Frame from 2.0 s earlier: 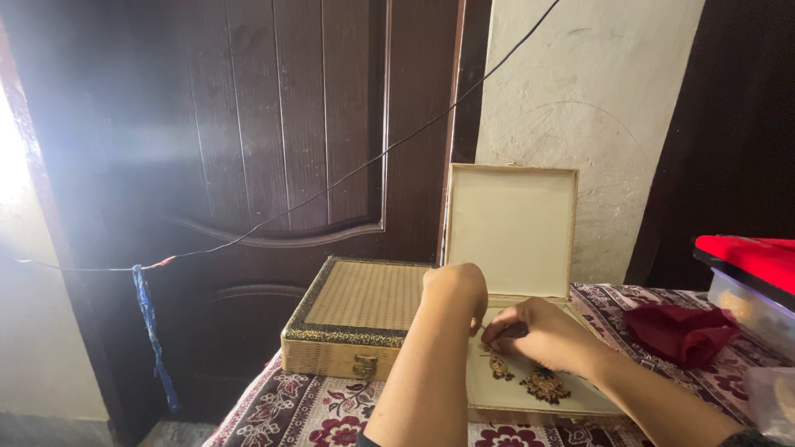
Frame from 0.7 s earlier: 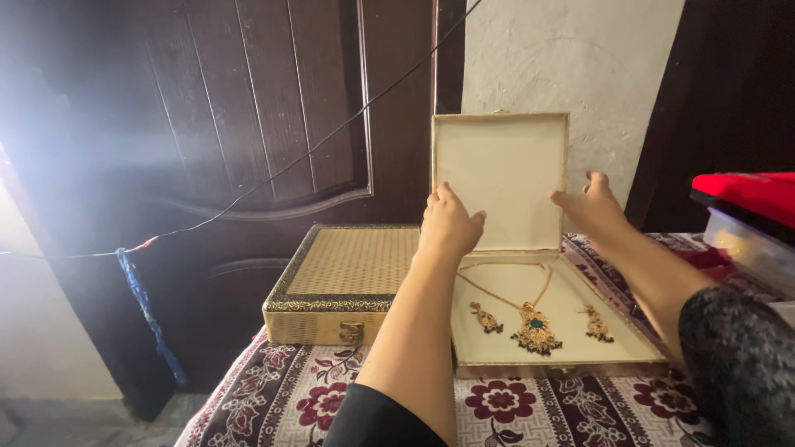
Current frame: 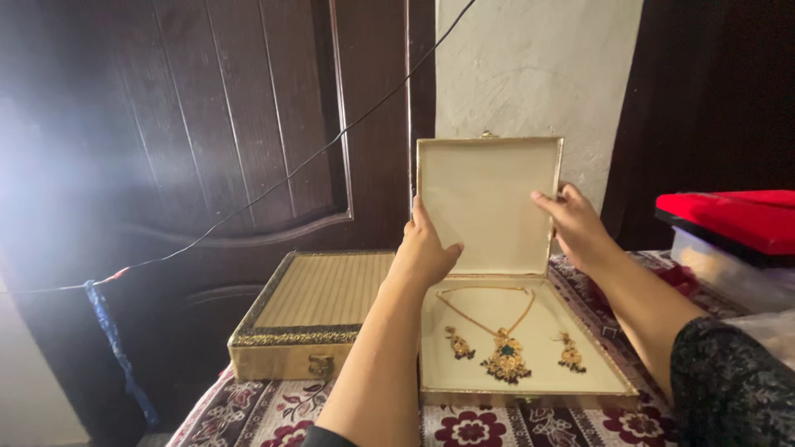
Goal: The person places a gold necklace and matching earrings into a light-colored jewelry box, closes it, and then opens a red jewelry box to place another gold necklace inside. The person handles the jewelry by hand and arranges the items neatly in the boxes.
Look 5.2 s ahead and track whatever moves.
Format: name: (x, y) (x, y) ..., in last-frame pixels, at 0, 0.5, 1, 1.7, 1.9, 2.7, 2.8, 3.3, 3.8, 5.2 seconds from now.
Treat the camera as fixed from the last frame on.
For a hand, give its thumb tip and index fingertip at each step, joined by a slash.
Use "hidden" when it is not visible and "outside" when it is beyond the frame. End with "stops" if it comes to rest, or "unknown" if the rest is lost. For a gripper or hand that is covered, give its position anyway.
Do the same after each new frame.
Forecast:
thin gold chain: hidden hidden hidden hidden (644, 376) (535, 241) (514, 237) (499, 261) (484, 270) (483, 299)
left hand: (461, 248)/(408, 195) (465, 256)/(418, 205) (491, 272)/(462, 224) (528, 309)/(521, 264) (525, 306)/(517, 261) (557, 247)/(555, 261) (535, 245)/(530, 264) (474, 224)/(464, 231) (489, 241)/(478, 242) (470, 252)/(460, 257)
right hand: (536, 194)/(536, 193) (530, 231)/(558, 214) (584, 282)/(579, 270) (660, 385)/(644, 378) (662, 388)/(651, 380) (529, 224)/(530, 228) (512, 220)/(514, 223) (500, 262)/(494, 258) (494, 259)/(490, 270) (502, 250)/(501, 262)

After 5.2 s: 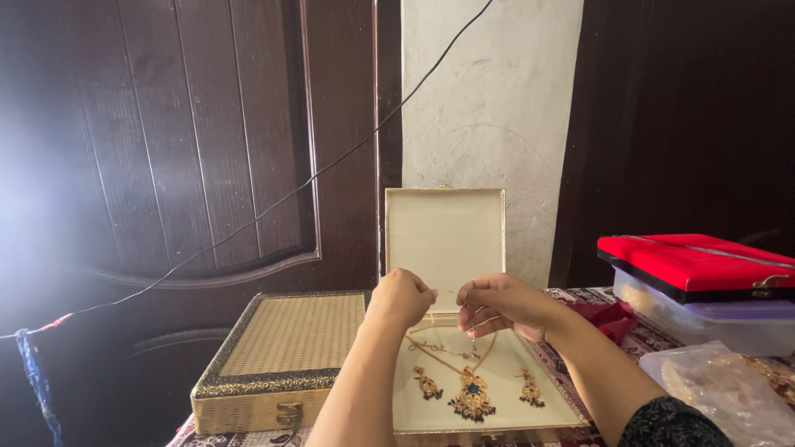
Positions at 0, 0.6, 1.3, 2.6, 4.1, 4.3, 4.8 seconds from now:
thin gold chain: (447, 340) (475, 317) (482, 294) (502, 283) hidden hidden hidden
left hand: (434, 295)/(425, 300) (468, 353)/(468, 346) (470, 279)/(465, 275) (520, 426)/(497, 345) (523, 433)/(507, 332) (519, 427)/(507, 330) (496, 391)/(511, 340)
right hand: (462, 293)/(463, 304) (474, 272)/(467, 280) (481, 273)/(472, 289) (496, 268)/(495, 278) (500, 293)/(516, 281) (489, 292)/(490, 286) (485, 252)/(483, 242)

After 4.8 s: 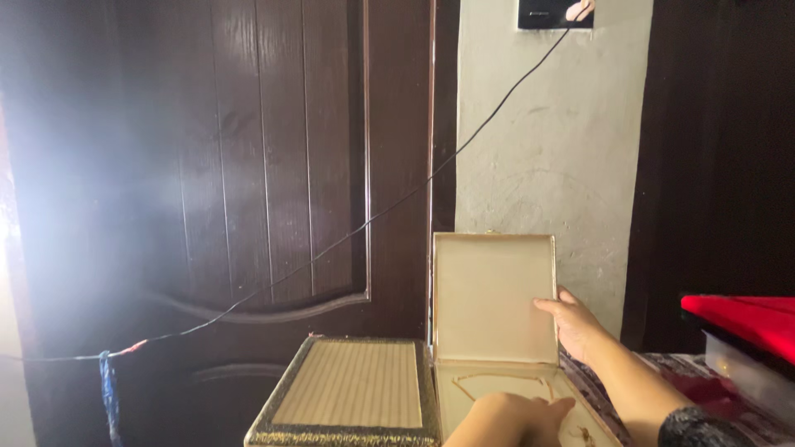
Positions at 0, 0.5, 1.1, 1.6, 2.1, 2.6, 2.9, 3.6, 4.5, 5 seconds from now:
light gold jewelry box: (497, 358) (511, 355) (543, 419) (538, 404) (542, 406) (536, 403) (536, 404) (532, 401) stops
left hand: outside/(569, 400) outside/(561, 403) (557, 393)/(538, 336) (538, 446)/(532, 378) (544, 439)/(524, 386) (554, 441)/(524, 380) (551, 441)/(526, 378) outside/(525, 378) outside/(535, 373) outside/(536, 372)
right hand: (538, 301)/(535, 290) (571, 279)/(570, 250) (587, 405)/(547, 354) outside/(538, 374) (569, 431)/(543, 387) outside/(534, 384) outside/(539, 383) outside/(540, 360) (581, 438)/(571, 433) (601, 446)/outside

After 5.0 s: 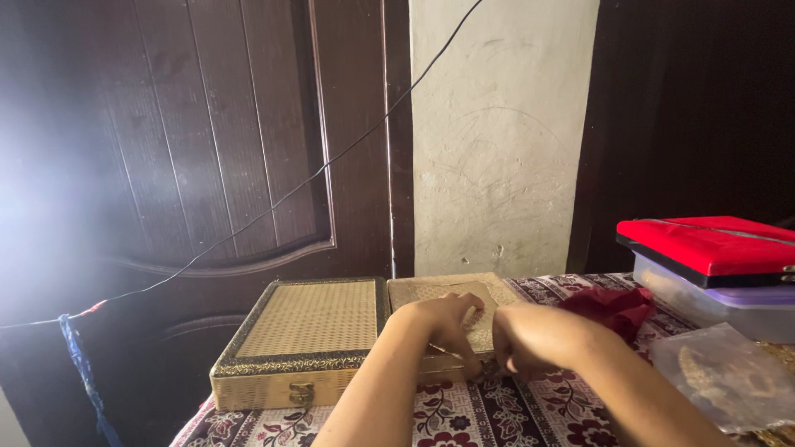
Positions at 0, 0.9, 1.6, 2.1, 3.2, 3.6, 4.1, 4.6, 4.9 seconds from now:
left hand: (469, 379)/(479, 304) (465, 383)/(478, 300) (464, 381)/(477, 298) (488, 363)/(465, 297) (491, 333)/(432, 290) (491, 346)/(440, 315) (484, 384)/(458, 297) (480, 381)/(458, 298) (480, 376)/(458, 296)
right hand: (531, 364)/(528, 379) (519, 374)/(514, 384) (514, 383)/(508, 389) (498, 320)/(510, 332) (503, 311)/(510, 327) (501, 309)/(511, 324) (491, 305)/(507, 328) (494, 278)/(508, 304) (503, 265)/(496, 311)

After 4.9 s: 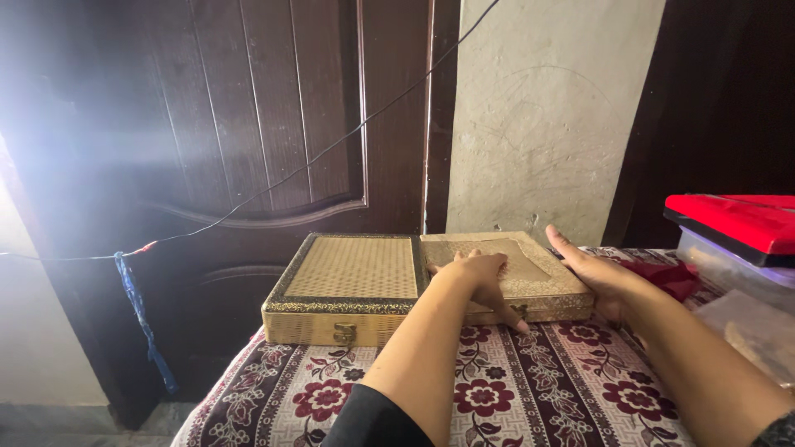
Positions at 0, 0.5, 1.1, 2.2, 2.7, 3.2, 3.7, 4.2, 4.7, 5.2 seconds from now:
light gold jewelry box: (506, 277) (507, 271) (521, 232) (402, 265) (384, 261) (381, 261) (375, 261) (387, 264) (397, 268) (396, 261)
dark red cloth: (661, 278) (661, 278) (661, 278) (661, 278) (661, 278) (661, 278) (654, 284) (378, 241) (323, 217) (441, 232)
left hand: (521, 334)/(500, 258) (515, 330)/(503, 257) (489, 198)/(440, 192) (359, 239)/(333, 237) (344, 241)/(321, 244) (352, 245)/(324, 248) (351, 243)/(327, 248) (341, 233)/(331, 245) (318, 228)/(324, 244) (323, 249)/(328, 248)
right hand: (552, 228)/(537, 276) (550, 258)/(542, 271) (587, 230)/(574, 243) (481, 309)/(466, 266) (466, 307)/(460, 262) (468, 287)/(463, 267) (609, 282)/(640, 278) (417, 236)/(405, 222) (349, 235)/(356, 220) (451, 252)/(463, 268)

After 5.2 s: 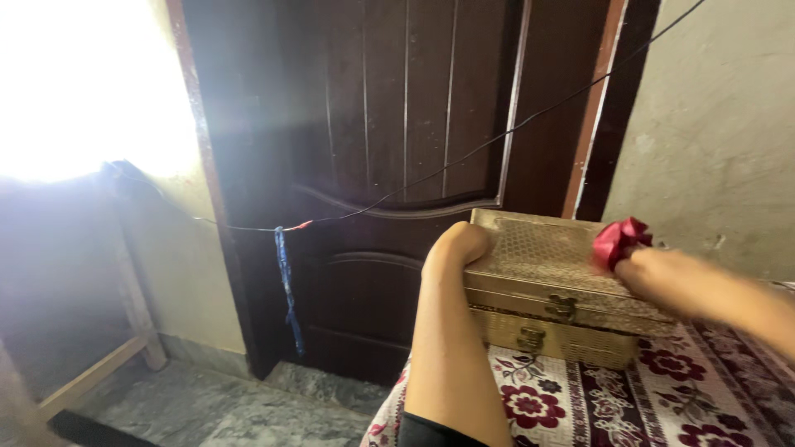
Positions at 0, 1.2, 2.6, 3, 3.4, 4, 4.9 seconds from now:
dark red cloth: (620, 243) (541, 372) stops
left hand: (480, 245)/(478, 244) outside outside outside outside outside outside
right hand: (623, 266)/(633, 285) outside outside outside outside outside outside

